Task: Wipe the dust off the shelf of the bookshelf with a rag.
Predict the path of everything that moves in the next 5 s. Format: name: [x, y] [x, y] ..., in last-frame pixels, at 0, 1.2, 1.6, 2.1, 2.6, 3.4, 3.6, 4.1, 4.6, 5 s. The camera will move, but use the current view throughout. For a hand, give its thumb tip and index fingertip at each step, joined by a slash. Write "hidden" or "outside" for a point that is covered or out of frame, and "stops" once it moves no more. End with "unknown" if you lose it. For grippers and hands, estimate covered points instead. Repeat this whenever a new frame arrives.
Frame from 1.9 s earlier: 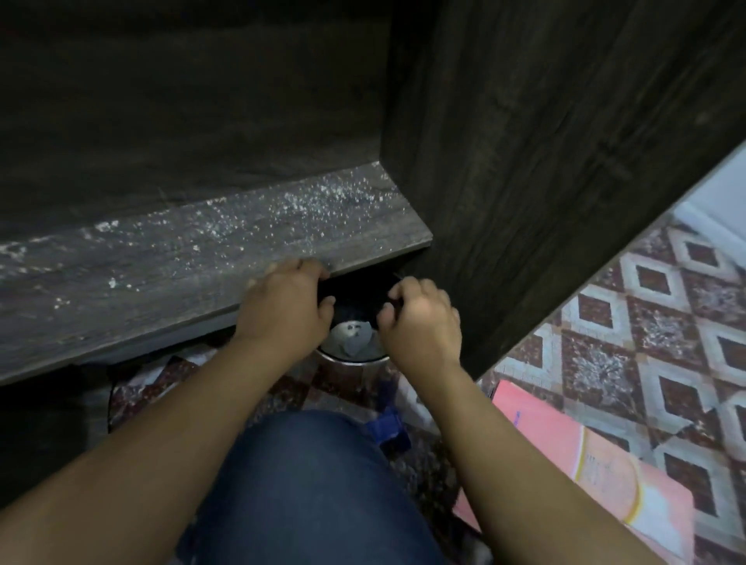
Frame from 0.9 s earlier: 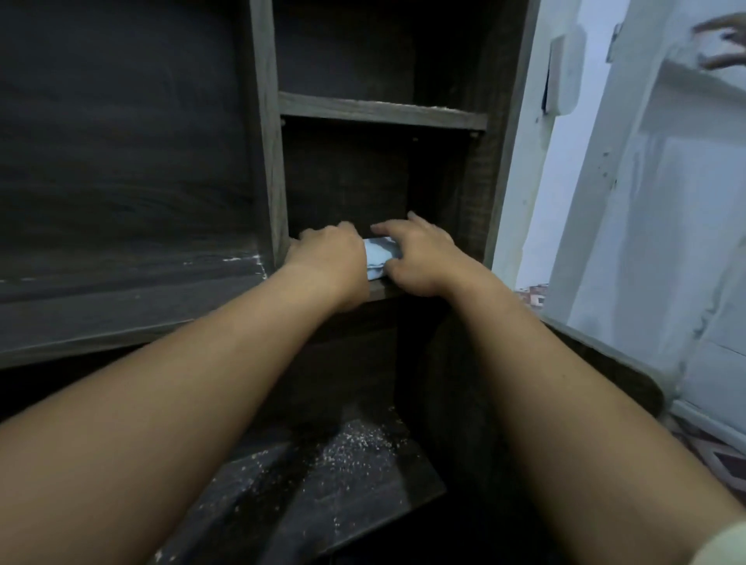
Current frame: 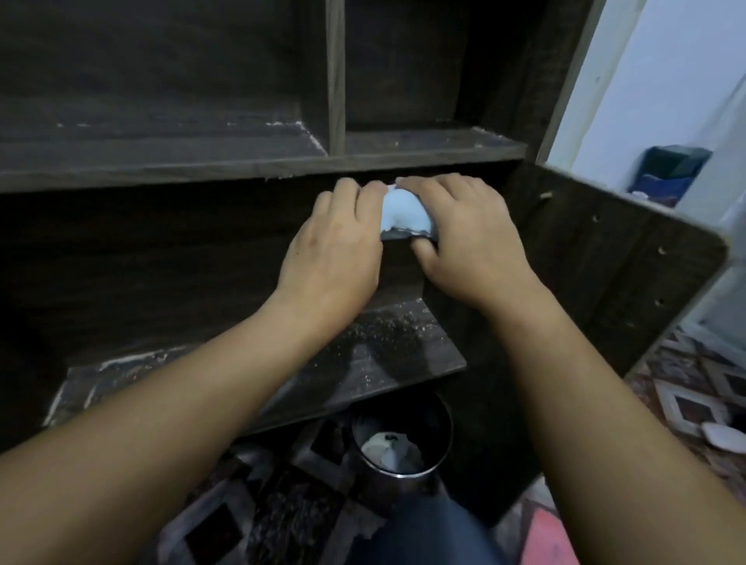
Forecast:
light blue rag: [403, 213] [371, 351] [366, 356] [365, 358] [362, 355] [328, 353] [346, 349] [351, 364] [329, 377] [350, 364]
round metal-rimmed trash bin: [401, 443] [401, 443] [401, 443] [388, 445] [368, 450] [292, 510] [306, 497] [310, 482] stops
left hand: [363, 233]/[371, 194] [363, 427]/[367, 408] [368, 488]/[374, 469] [359, 478]/[361, 482] [332, 484]/[333, 489] [256, 541]/[266, 523] [278, 515]/[286, 501] [283, 508]/[285, 499] [281, 497]/[286, 499] [287, 498]/[295, 496]
right hand: [415, 236]/[403, 183] [389, 363]/[388, 332] [368, 371]/[385, 338] [374, 374]/[372, 337] [375, 366]/[371, 331] [349, 373]/[330, 333] [365, 369]/[352, 331] [361, 391]/[348, 359] [349, 384]/[328, 360] [353, 397]/[351, 363]

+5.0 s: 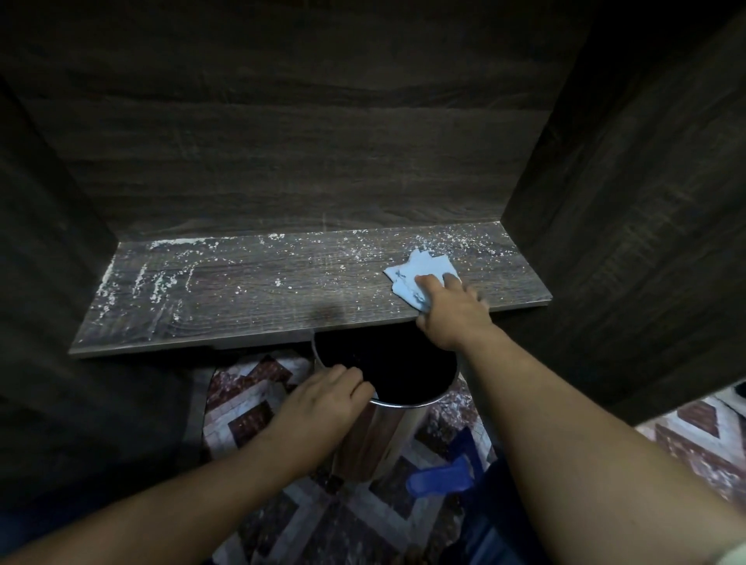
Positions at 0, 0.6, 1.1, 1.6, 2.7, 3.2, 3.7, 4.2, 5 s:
light blue rag: [420, 277] [406, 274] [393, 313] [500, 262] [476, 270] [431, 292] [453, 249] [425, 288] [422, 290]
round metal-rimmed trash bin: [382, 394] [389, 396] [393, 395] [416, 389] [423, 381] [417, 380] [417, 377] [416, 385] [416, 386]
left hand: [351, 403]/[357, 402] [356, 404]/[363, 405] [354, 403]/[368, 402] [378, 421]/[391, 408] [379, 411]/[397, 398] [369, 411]/[389, 394] [375, 407]/[391, 391] [369, 406]/[386, 390] [374, 402]/[391, 387]
right hand: [421, 313]/[420, 276] [432, 289]/[418, 264] [421, 311]/[389, 298] [512, 289]/[502, 252] [487, 299]/[480, 258] [458, 296]/[430, 276] [478, 278]/[466, 236] [458, 296]/[426, 274] [448, 303]/[422, 277]

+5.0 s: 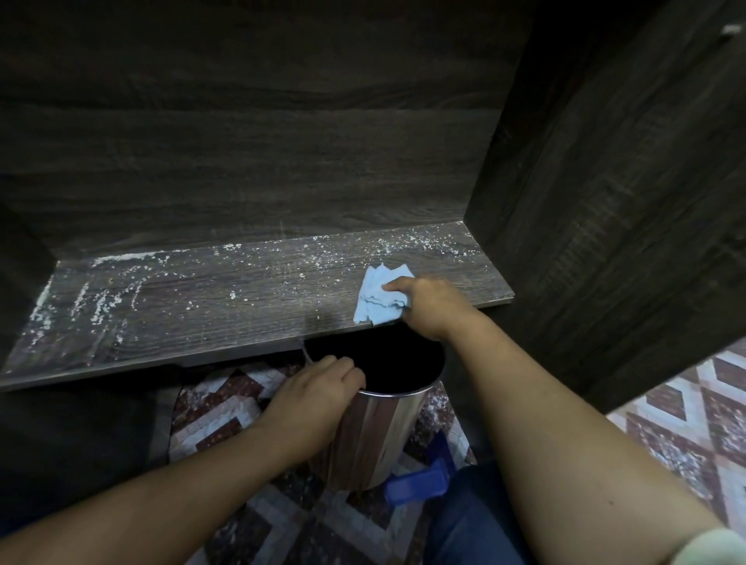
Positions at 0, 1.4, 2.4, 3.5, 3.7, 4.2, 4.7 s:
light blue rag: [384, 295] [393, 269] [381, 298] [447, 252] [417, 263] [473, 235] [427, 247]
left hand: [336, 414]/[352, 397] [337, 426]/[353, 406] [343, 416]/[361, 400] [359, 406]/[369, 394] [360, 396]/[367, 392] [354, 408]/[365, 394] [356, 390]/[362, 389]
right hand: [409, 306]/[383, 282] [407, 296]/[403, 249] [397, 302]/[377, 288] [451, 280]/[447, 253] [428, 292]/[419, 263] [478, 267]/[474, 236] [430, 274]/[417, 244]

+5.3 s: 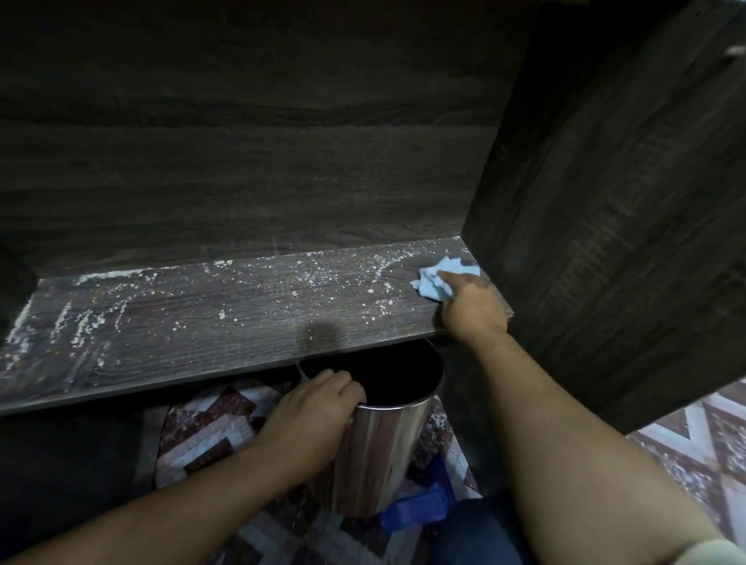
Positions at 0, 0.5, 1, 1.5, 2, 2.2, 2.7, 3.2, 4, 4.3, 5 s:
light blue rag: [444, 280] [395, 279] [395, 280] [370, 322] [393, 293] [385, 307] [383, 282] [370, 290] [369, 290] [351, 312] [396, 282]
round metal-rimmed trash bin: [372, 417] [366, 422] [360, 425] [361, 431] [358, 430] [358, 429] [359, 428] [365, 427] [364, 425] stops
left hand: [344, 426]/[353, 412] [337, 430]/[347, 414] [330, 428]/[341, 416] [323, 440]/[339, 421] [317, 439]/[337, 420] [320, 435]/[337, 419] [322, 434]/[339, 416] [328, 444]/[344, 425] [326, 435]/[342, 419] stops
right hand: [449, 299]/[440, 269] [416, 287]/[391, 272] [392, 297]/[387, 286] [384, 344]/[362, 334] [403, 317]/[384, 292] [401, 331]/[380, 299] [400, 300]/[380, 267] [385, 319]/[366, 286] [385, 311]/[362, 283] [373, 334]/[342, 309] [423, 299]/[400, 268]

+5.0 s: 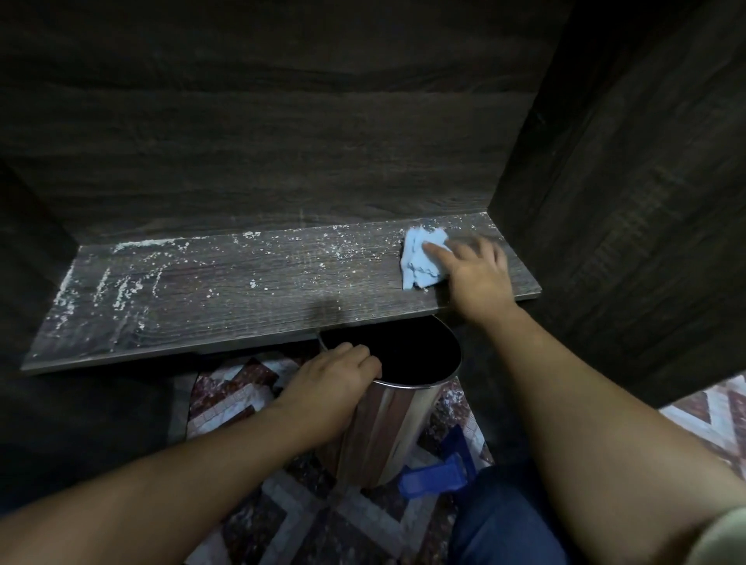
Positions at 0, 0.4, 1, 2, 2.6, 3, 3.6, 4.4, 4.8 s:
light blue rag: [423, 256] [421, 264] [397, 289] [403, 282] [493, 201] [466, 216] [424, 230] [395, 267] [403, 244]
round metal-rimmed trash bin: [387, 394] [395, 394] [403, 398] [395, 395] [413, 381] [405, 372] [398, 382] [389, 387] [383, 388]
left hand: [353, 400]/[370, 383] [360, 410]/[377, 393] [362, 409]/[382, 394] [357, 407]/[375, 390] [387, 390]/[395, 379] [381, 368]/[388, 362] [372, 381]/[384, 365] [365, 385]/[376, 372] [357, 392]/[369, 374]
right hand: [451, 273]/[428, 243] [438, 270]/[429, 246] [407, 315]/[395, 274] [425, 290]/[401, 261] [501, 229]/[496, 191] [476, 245]/[465, 209] [432, 253]/[426, 216] [409, 291]/[386, 266] [425, 259]/[399, 234]

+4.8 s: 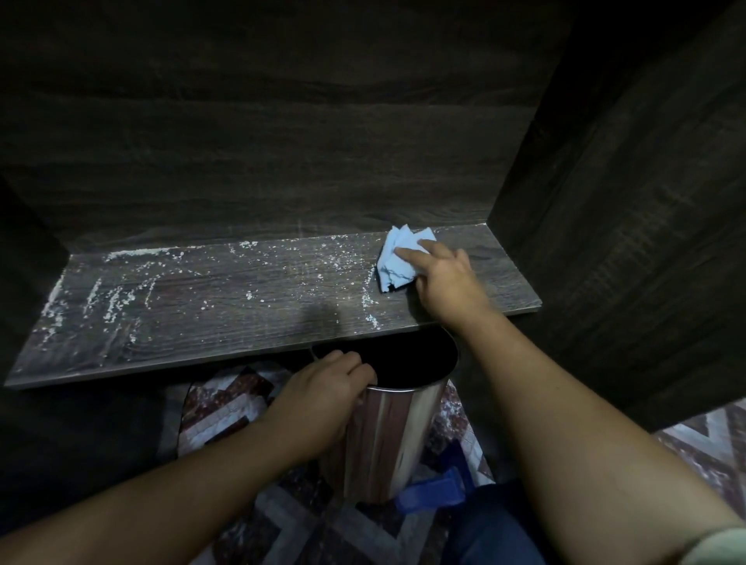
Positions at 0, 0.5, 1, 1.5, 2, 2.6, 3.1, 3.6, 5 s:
light blue rag: [403, 256] [371, 285] [370, 315] [389, 295] [407, 278] [488, 222] [465, 224] [405, 233] [425, 276]
round metal-rimmed trash bin: [382, 405] [370, 410] [369, 420] [366, 416] [367, 418] [381, 399] [380, 394] [375, 398] [367, 415]
left hand: [355, 409]/[368, 391] [344, 409]/[355, 395] [338, 430]/[350, 413] [336, 425]/[347, 409] [345, 413]/[356, 397] [358, 395]/[366, 390] [357, 378]/[367, 366] [355, 382]/[364, 368] [348, 400]/[360, 384]
right hand: [425, 272]/[399, 246] [393, 304]/[364, 280] [396, 330]/[365, 311] [405, 314]/[386, 282] [423, 296]/[406, 264] [487, 250]/[484, 218] [457, 259]/[464, 221] [414, 263]/[402, 225] [432, 301]/[424, 263]

